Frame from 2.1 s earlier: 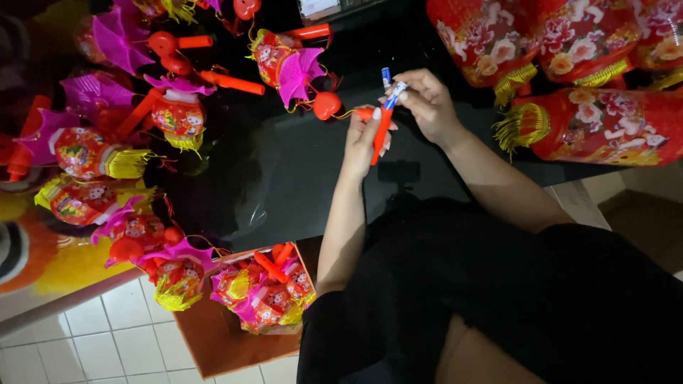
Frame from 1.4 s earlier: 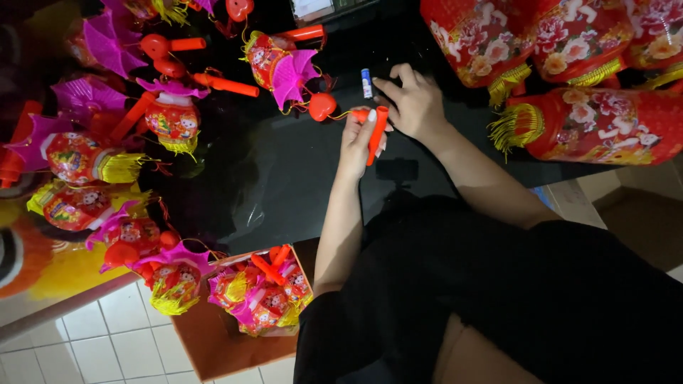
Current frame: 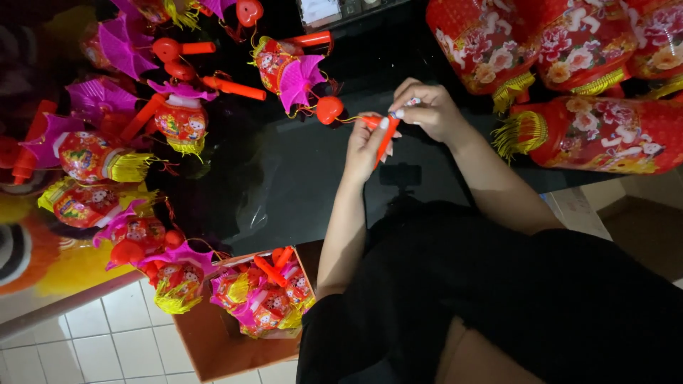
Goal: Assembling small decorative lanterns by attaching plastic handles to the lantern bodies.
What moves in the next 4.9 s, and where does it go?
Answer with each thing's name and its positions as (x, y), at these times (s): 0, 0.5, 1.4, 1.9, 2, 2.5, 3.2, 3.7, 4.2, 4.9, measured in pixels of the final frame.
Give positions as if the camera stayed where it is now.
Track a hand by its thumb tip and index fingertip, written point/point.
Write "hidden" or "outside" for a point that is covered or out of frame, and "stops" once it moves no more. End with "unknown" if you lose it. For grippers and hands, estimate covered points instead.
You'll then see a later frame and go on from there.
red plastic tube handle: (385, 140) (373, 134) (396, 102) (392, 120) (394, 120) (394, 128) (402, 126) (398, 128) (399, 131) (400, 125)
left hand: (384, 123)/(383, 119) (360, 115)/(363, 111) (358, 106)/(354, 94) (373, 116)/(365, 99) (373, 117)/(365, 101) (388, 137)/(379, 117) (381, 124)/(373, 105) (386, 135)/(376, 110) (389, 138)/(379, 116) (389, 130)/(380, 111)
right hand: (396, 117)/(392, 110) (369, 146)/(375, 86) (404, 108)/(397, 92) (389, 125)/(385, 110) (391, 126)/(388, 110) (409, 130)/(400, 127) (404, 136)/(401, 120) (402, 135)/(395, 123) (403, 125)/(395, 127) (399, 137)/(400, 123)

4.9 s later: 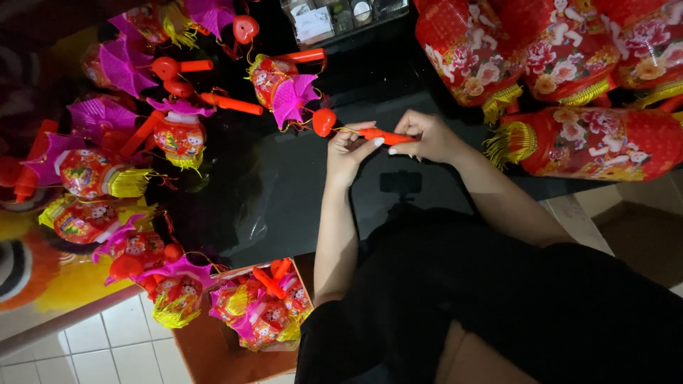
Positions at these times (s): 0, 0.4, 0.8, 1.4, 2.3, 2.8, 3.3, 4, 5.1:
left hand: (383, 142)/(373, 124) (383, 140)/(371, 131) (383, 142)/(375, 129) (383, 143)/(379, 128) (379, 140)/(373, 122) (380, 142)/(378, 121) (386, 144)/(381, 126) (381, 138)/(380, 124) (353, 137)/(356, 138)
right hand: (392, 148)/(393, 135) (395, 138)/(391, 141) (393, 145)/(387, 140) (395, 144)/(381, 143) (387, 145)/(386, 155) (390, 143)/(383, 151) (386, 145)/(388, 160) (386, 138)/(387, 157) (390, 139)/(399, 156)

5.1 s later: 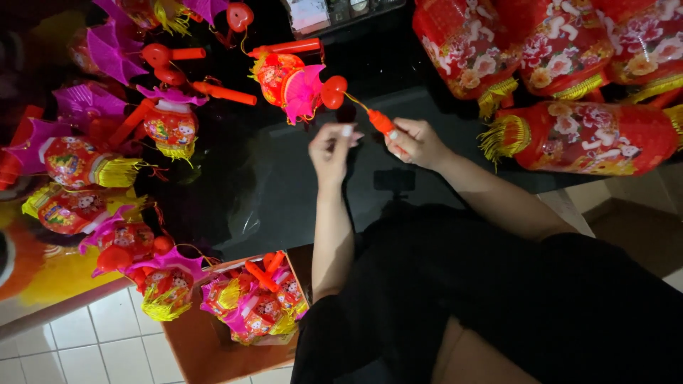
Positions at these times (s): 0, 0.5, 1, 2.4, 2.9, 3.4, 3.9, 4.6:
small red lantern with magenta roof and yellow tassel: (288, 83) (370, 135) (382, 140) (359, 128) (361, 135) (359, 142) (318, 137) (280, 124)
red plastic tube handle: (391, 130) (403, 133) (431, 110) (408, 117) (398, 118) (406, 131) (412, 129) (412, 131)
left hand: (349, 128)/(352, 130) (381, 151)/(334, 100) (390, 160)/(376, 126) (374, 150)/(357, 119) (374, 175)/(350, 127) (381, 185)/(348, 128) (334, 138)/(310, 127) (402, 116)/(397, 108)
right hand: (386, 131)/(395, 148) (397, 141)/(400, 158) (443, 104)/(412, 118) (409, 115)/(397, 114) (411, 150)/(407, 139) (409, 158)/(403, 148) (412, 110)/(394, 121) (410, 121)/(402, 124)

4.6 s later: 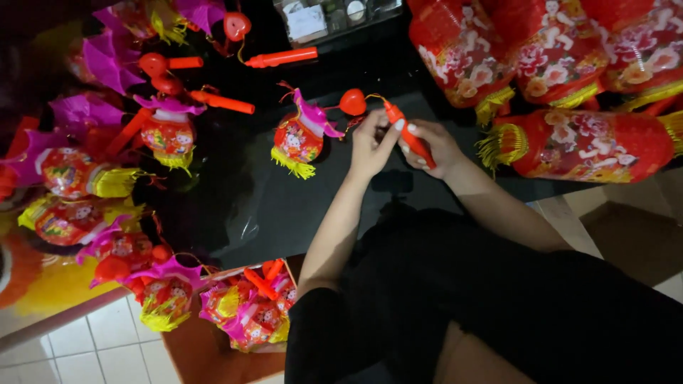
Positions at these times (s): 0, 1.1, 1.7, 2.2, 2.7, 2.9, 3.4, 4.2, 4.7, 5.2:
red plastic tube handle: (411, 138) (401, 146) (378, 126) (385, 124) (382, 120) (377, 122) stops
left hand: (401, 123)/(396, 115) (388, 130)/(393, 118) (361, 121)/(364, 107) (354, 119)/(358, 105) (350, 118)/(353, 104) (353, 120)/(355, 107) (347, 117)/(351, 105) (355, 119)/(358, 106) (347, 115)/(359, 111) (342, 111)/(353, 107)
right hand: (409, 127)/(400, 130) (400, 139)/(392, 147) (402, 132)/(395, 118) (397, 132)/(405, 130) (406, 125)/(407, 126) (411, 120)/(405, 135) (402, 127)/(401, 130) (406, 128)/(408, 135) (391, 142)/(398, 129) (395, 139)/(402, 132)

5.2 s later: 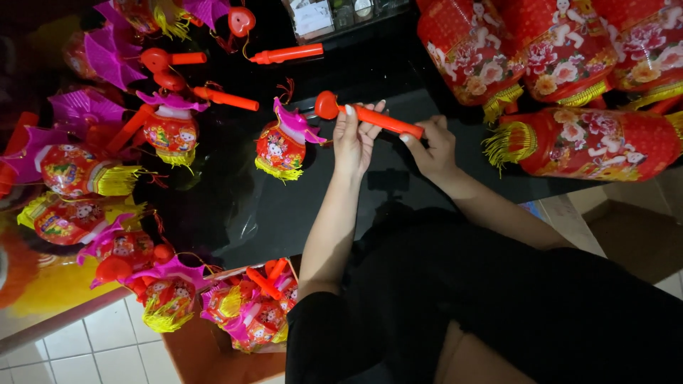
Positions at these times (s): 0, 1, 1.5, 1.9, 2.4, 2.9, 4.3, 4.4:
red plastic tube handle: (387, 122) (375, 146) (418, 85) (382, 136) (379, 129) (392, 116) (386, 132) (386, 131)
blue and white battery: hidden hidden (366, 135) (371, 135) (365, 125) (372, 107) (379, 112) (379, 112)
blue and white battery: hidden (346, 129) (358, 131) (364, 132) hidden hidden (396, 114) (396, 114)
left hand: (350, 107)/(361, 103) (328, 107)/(347, 107) (346, 104)/(366, 110) (350, 101)/(371, 108) (344, 101)/(364, 98) (356, 108)/(357, 108) (361, 117)/(356, 104) (361, 117)/(357, 106)
right hand: (403, 136)/(410, 128) (377, 152)/(378, 136) (439, 61)/(430, 55) (371, 147)/(371, 120) (371, 133)/(374, 119) (384, 123)/(385, 102) (396, 148)/(397, 133) (396, 148)/(398, 132)

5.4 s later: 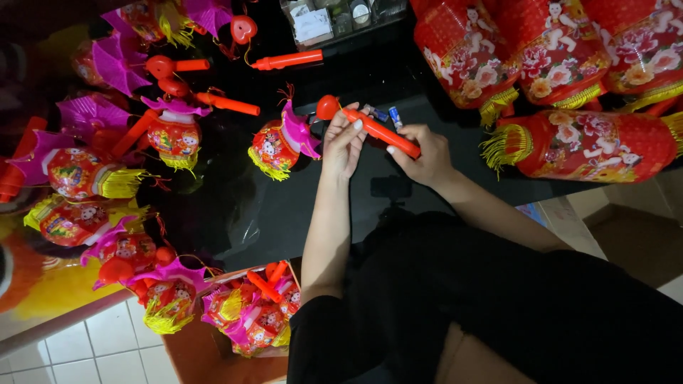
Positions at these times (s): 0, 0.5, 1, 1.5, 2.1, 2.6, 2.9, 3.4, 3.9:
right hand: (391, 148)/(400, 134) (402, 137)/(400, 137) (395, 143)/(399, 138) (393, 144)/(397, 136) (396, 142)/(398, 139) (392, 143)/(397, 132) (392, 145)/(395, 138) (392, 145)/(397, 133) (398, 138)/(395, 141)

